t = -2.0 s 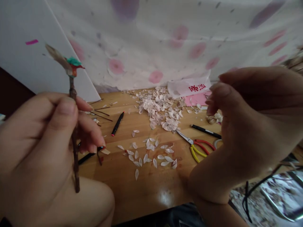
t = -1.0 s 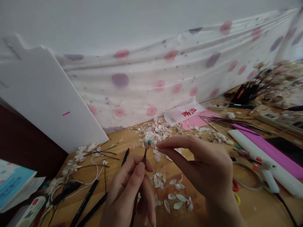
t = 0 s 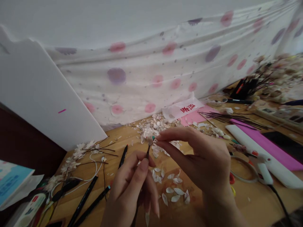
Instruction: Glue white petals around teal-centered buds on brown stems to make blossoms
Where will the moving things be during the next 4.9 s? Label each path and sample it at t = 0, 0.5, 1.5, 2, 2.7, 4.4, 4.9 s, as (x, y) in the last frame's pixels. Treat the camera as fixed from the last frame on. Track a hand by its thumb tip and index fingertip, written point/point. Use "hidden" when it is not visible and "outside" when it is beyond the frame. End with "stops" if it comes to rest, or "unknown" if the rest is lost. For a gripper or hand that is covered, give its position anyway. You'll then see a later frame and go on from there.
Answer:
brown stem with teal-centered bud: (143, 172) (144, 172) (145, 172) (144, 169) (152, 168) (148, 170) (148, 170)
left hand: (146, 156)/(153, 168) (148, 155)/(153, 168) (149, 156)/(155, 167) (146, 152)/(154, 165) (154, 153)/(163, 164) unknown
right hand: (158, 139)/(159, 139) (159, 141)/(161, 125) (158, 140)/(157, 128) (165, 134)/(171, 131) (144, 154)/(155, 155) (144, 161)/(149, 158) (143, 165)/(151, 159)

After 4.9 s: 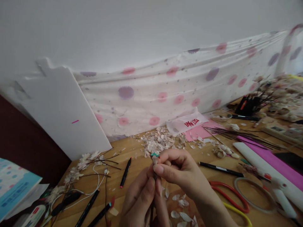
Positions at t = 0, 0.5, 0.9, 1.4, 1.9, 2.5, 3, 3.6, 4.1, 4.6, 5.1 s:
brown stem with teal-centered bud: (154, 183) (154, 184) (153, 184) (153, 184) (150, 184) (155, 185) (158, 185) (157, 188) (157, 188) (153, 187) (148, 183)
right hand: (150, 179)/(157, 173) (152, 175)/(158, 174) (152, 170)/(153, 172) (153, 165)/(151, 175) (154, 156)/(150, 174) (149, 168)/(153, 174) (151, 176)/(158, 172) (162, 182)/(160, 171) (158, 167)/(158, 175) (155, 168)/(159, 175) (150, 162)/(154, 155)

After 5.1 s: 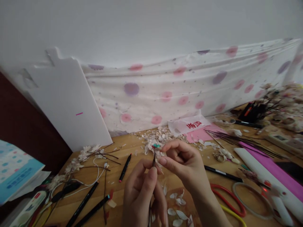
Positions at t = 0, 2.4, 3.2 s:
brown stem with teal-centered bud: (152, 178) (139, 198) (152, 203)
left hand: (154, 164)/(164, 175) (141, 184)/(153, 191) (157, 185)/(160, 191)
right hand: (155, 158)/(159, 152) (185, 172)/(190, 175) (222, 207)/(226, 220)

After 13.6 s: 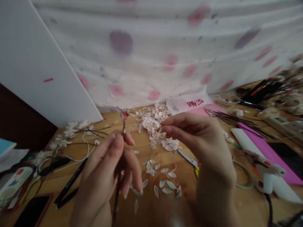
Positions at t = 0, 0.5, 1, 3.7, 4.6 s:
brown stem with teal-centered bud: (120, 161) (135, 167) (41, 194) (108, 157) (147, 177)
left hand: (124, 133)/(134, 147) (137, 141)/(149, 159) (45, 141)/(65, 159) (107, 134)/(117, 141) (154, 147)/(159, 166)
right hand: (160, 128)/(162, 125) (168, 130)/(169, 130) (152, 156)/(153, 153) (175, 139)/(179, 150) (186, 136)/(186, 146)

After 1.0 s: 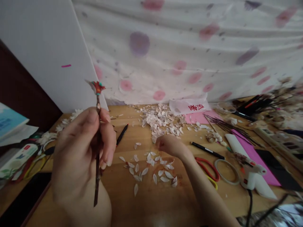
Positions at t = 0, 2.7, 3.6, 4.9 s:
brown stem with teal-centered bud: (98, 140) (133, 131) (165, 147) (164, 150)
left hand: (103, 105)/(112, 121) (133, 114)/(140, 120) (171, 126)/(172, 143) (165, 132)/(177, 146)
right hand: (154, 149)/(154, 147) (185, 126)/(190, 130) (196, 121)/(197, 126) (190, 121)/(187, 124)

